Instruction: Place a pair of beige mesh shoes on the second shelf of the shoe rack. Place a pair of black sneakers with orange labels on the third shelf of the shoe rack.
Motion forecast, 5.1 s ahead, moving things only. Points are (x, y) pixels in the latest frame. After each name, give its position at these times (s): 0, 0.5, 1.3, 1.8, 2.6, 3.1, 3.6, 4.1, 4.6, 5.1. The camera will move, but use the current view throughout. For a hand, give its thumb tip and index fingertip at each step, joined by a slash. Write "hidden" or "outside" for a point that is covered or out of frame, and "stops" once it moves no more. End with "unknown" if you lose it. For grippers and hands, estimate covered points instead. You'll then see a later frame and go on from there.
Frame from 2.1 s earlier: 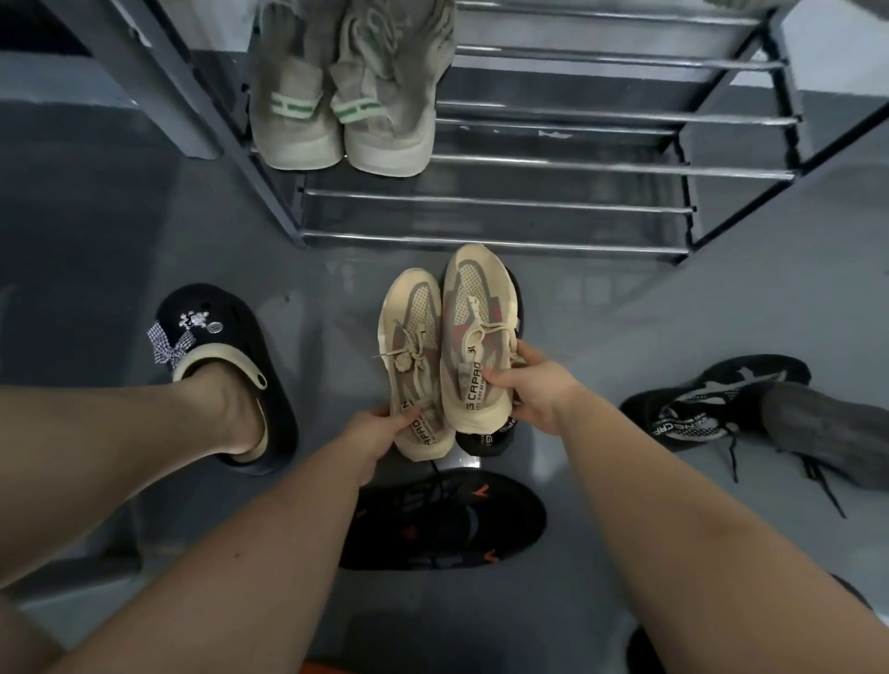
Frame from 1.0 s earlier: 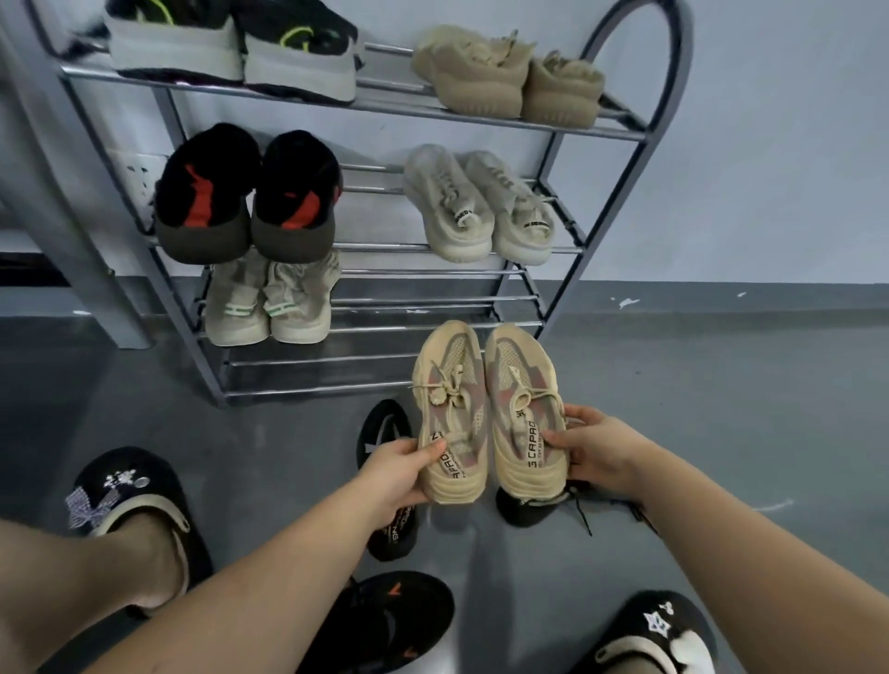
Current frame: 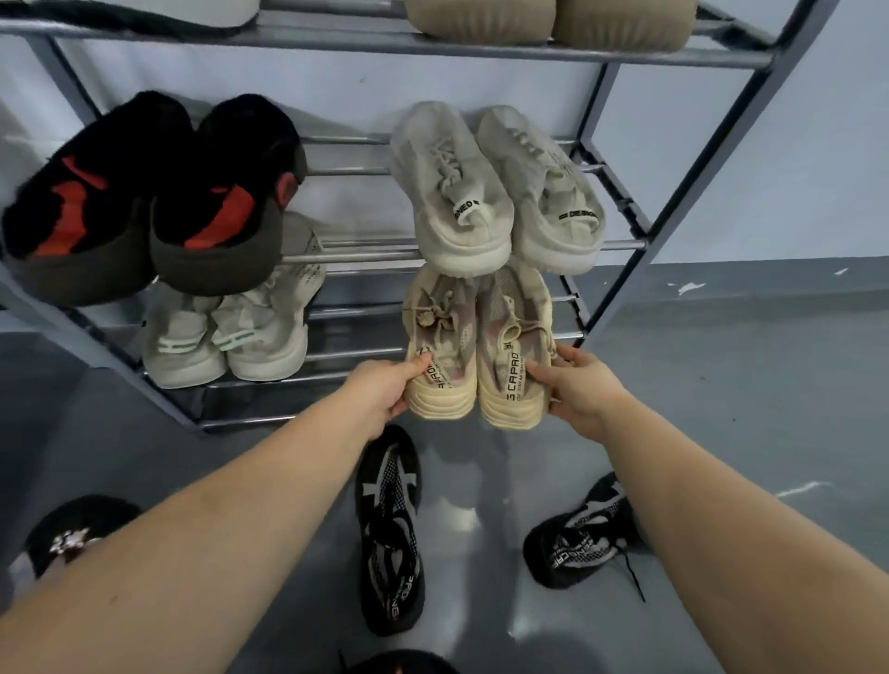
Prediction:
beige mesh shoe: (442, 341) (447, 338) (452, 319) (454, 307) (449, 293) stops
beige mesh shoe: (515, 346) (520, 342) (522, 318) (519, 303) (518, 295) stops
black sneaker with orange labels: (727, 533) (727, 533) (727, 533) (727, 533) (727, 533) (727, 533) (727, 533) (717, 544) (666, 542) (472, 542)
left hand: (431, 358)/(426, 369) (459, 393)/(421, 360) (470, 374)/(426, 331) (463, 343)/(422, 308) (499, 527)/(501, 440) (552, 594)/(549, 511) (643, 539)/(628, 485) (648, 531)/(617, 505) (603, 493)/(587, 476) (418, 507)/(407, 468)
right hand: (524, 369)/(536, 351) (507, 394)/(549, 359) (521, 371)/(543, 333) (520, 337)/(540, 311) (552, 482)/(576, 405) (665, 616)/(678, 537) (676, 529)/(687, 487) (667, 520)/(679, 502) (623, 495)/(637, 486) (464, 492)/(498, 465)

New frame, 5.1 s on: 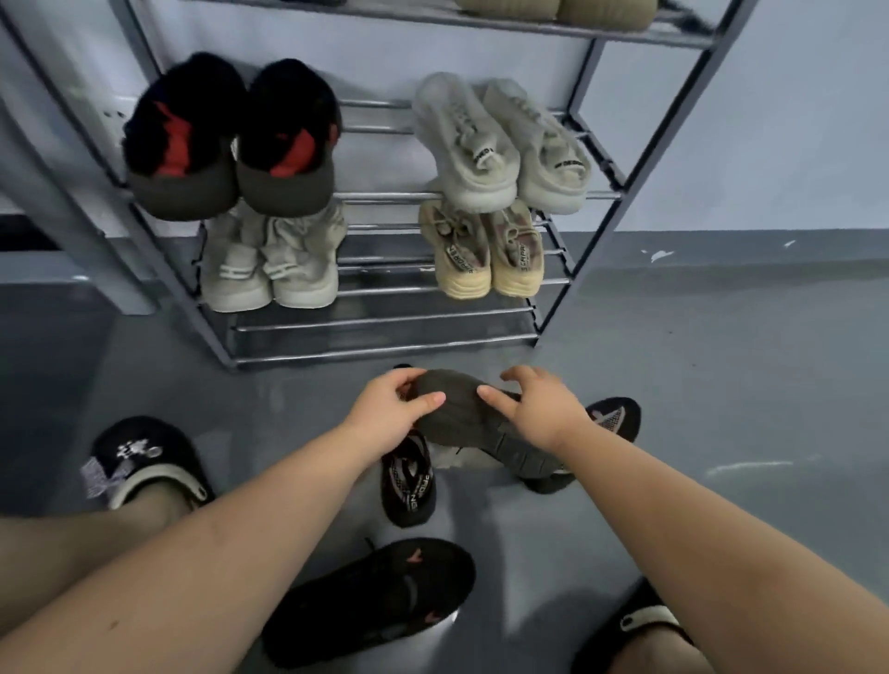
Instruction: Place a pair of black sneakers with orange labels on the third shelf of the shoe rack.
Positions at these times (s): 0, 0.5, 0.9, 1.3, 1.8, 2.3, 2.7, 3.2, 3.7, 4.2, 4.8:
black sneaker with orange labels: (486, 421) (444, 433) (433, 435) (430, 437) (404, 447) (462, 445) (487, 427) (483, 430) (474, 444) stops
black sneaker with orange labels: (369, 602) (369, 602) (369, 602) (369, 602) (369, 602) (369, 602) (369, 602) (369, 602) (369, 602) (383, 609) (382, 586)
left hand: (444, 396)/(432, 373) (444, 444)/(447, 394) (453, 440)/(424, 381) (417, 446)/(427, 455) (398, 471)/(399, 462) (452, 478)/(457, 476) (470, 475)/(471, 474) (465, 477)/(453, 467) (380, 561)/(371, 540) (390, 581)/(376, 540) (383, 572)/(378, 552)
right hand: (479, 385)/(503, 374) (457, 376)/(447, 410) (453, 416)/(444, 427) (453, 435)/(449, 436) (425, 453)/(430, 457) (477, 467)/(482, 472) (494, 463)/(505, 463) (492, 456)/(496, 462) (480, 546)/(496, 532) (449, 580)/(464, 550) (441, 501)/(456, 499)

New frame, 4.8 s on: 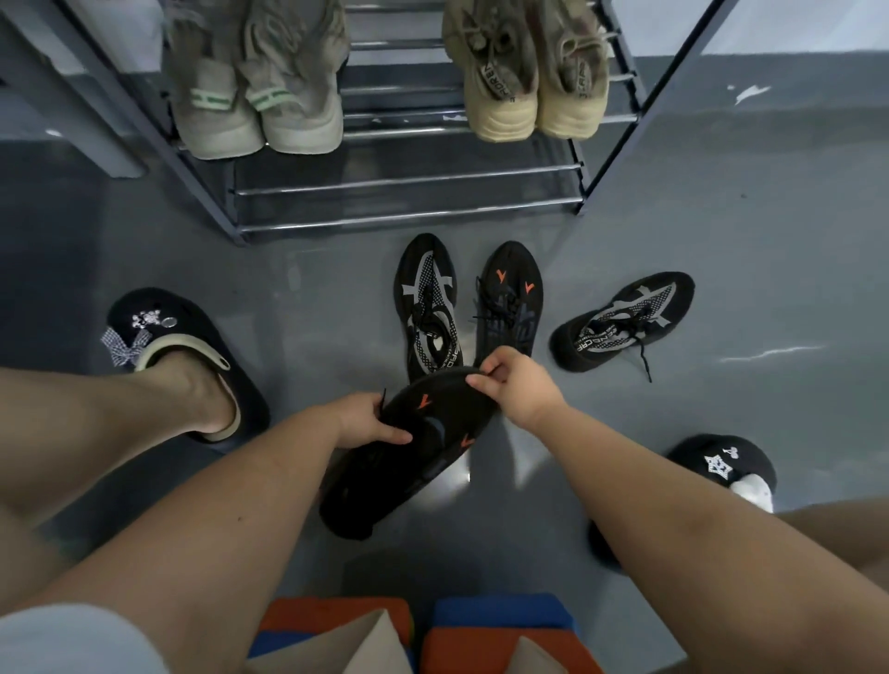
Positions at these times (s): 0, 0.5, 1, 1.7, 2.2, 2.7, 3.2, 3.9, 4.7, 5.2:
black sneaker with orange labels: (508, 306) (508, 306) (511, 313) (513, 320) (513, 316) (507, 324) (417, 287) (343, 212) stops
black sneaker with orange labels: (410, 452) (445, 362) (494, 332) (451, 324) (448, 322) (419, 307) (338, 285) (282, 226) (276, 223) (275, 224)
left hand: (409, 440)/(404, 422) (432, 347)/(434, 351) (477, 388)/(483, 375) (450, 366)/(441, 352) (445, 364)/(443, 352) (422, 348)/(425, 339) (340, 327)/(341, 320) (269, 234)/(270, 229) (293, 238)/(252, 240) (287, 238)/(258, 235)
right hand: (468, 376)/(483, 374) (463, 355)/(466, 374) (503, 325)/(497, 343) (512, 363)/(529, 379) (491, 367)/(505, 378) (507, 361)/(513, 366) (430, 326)/(436, 328) (353, 228)/(368, 234) (330, 242)/(357, 210) (334, 246)/(356, 212)

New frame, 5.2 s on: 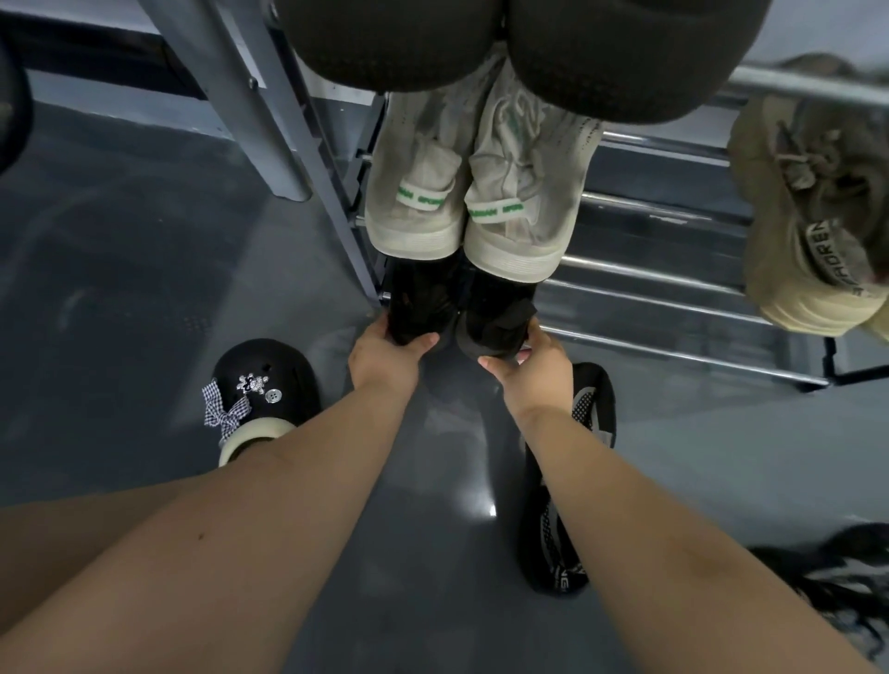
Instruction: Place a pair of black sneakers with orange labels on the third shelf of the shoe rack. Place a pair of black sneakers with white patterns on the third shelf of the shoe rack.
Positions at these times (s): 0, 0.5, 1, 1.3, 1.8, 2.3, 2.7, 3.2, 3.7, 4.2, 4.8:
black sneaker with orange labels: (496, 314) (505, 287) stops
black sneaker with white patterns: (565, 484) (565, 484) (565, 484) (565, 484) (565, 484) (565, 484) (547, 457) (550, 458) (553, 454) (561, 440) (643, 370)
black sneaker with white patterns: (831, 584) (831, 584) (831, 584) (846, 587) (807, 541) (685, 499) (673, 492) (640, 475) (647, 483) (671, 489) (752, 408)
left hand: (432, 330)/(399, 311) (498, 456)/(460, 426) (747, 569)/(735, 507) (769, 617)/(759, 542) (753, 600)/(725, 534) (671, 579)/(639, 529) (563, 499)/(543, 470) (551, 498)/(540, 460) (588, 570)/(552, 532) (575, 531)/(563, 511) (662, 443)/(652, 431)
right hand: (482, 354)/(519, 314) (579, 485)/(630, 416) (801, 631)/(888, 599) (800, 628)/(888, 619) (817, 566)/(816, 572) (700, 543)/(708, 524) (672, 551)/(716, 497) (647, 524)/(685, 496) (641, 554)/(656, 548) (691, 567)/(704, 553) (775, 468)/(792, 467)

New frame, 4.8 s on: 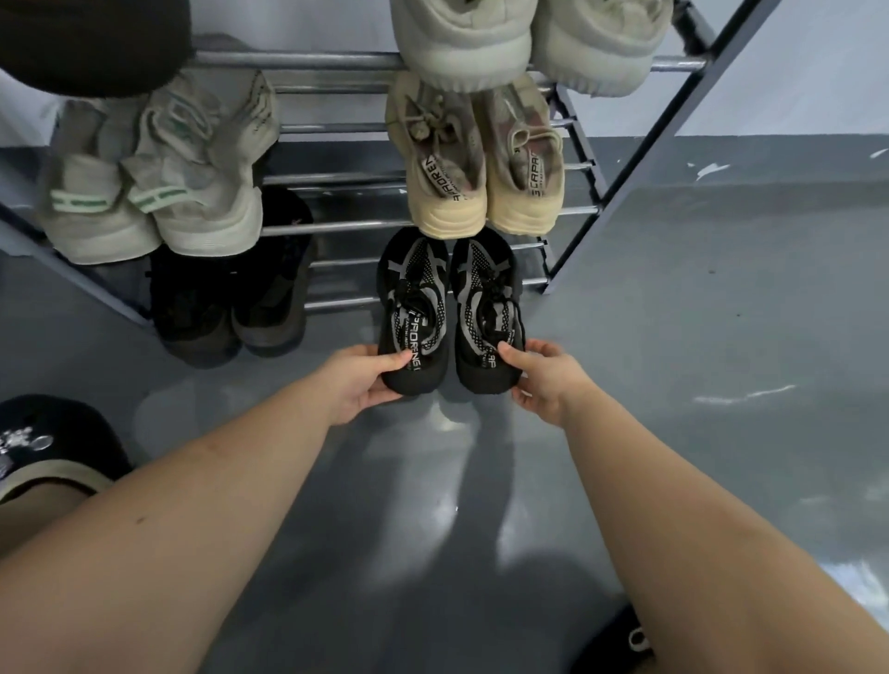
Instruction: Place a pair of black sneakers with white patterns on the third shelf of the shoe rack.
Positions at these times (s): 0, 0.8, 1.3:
black sneaker with white patterns: (414, 311) (428, 288) (437, 276)
black sneaker with white patterns: (488, 311) (491, 282) (495, 273)
left hand: (413, 356)/(411, 352) (460, 338)/(415, 296) (450, 297)/(403, 274)
right hand: (495, 345)/(516, 343) (455, 317)/(508, 301) (482, 297)/(525, 269)

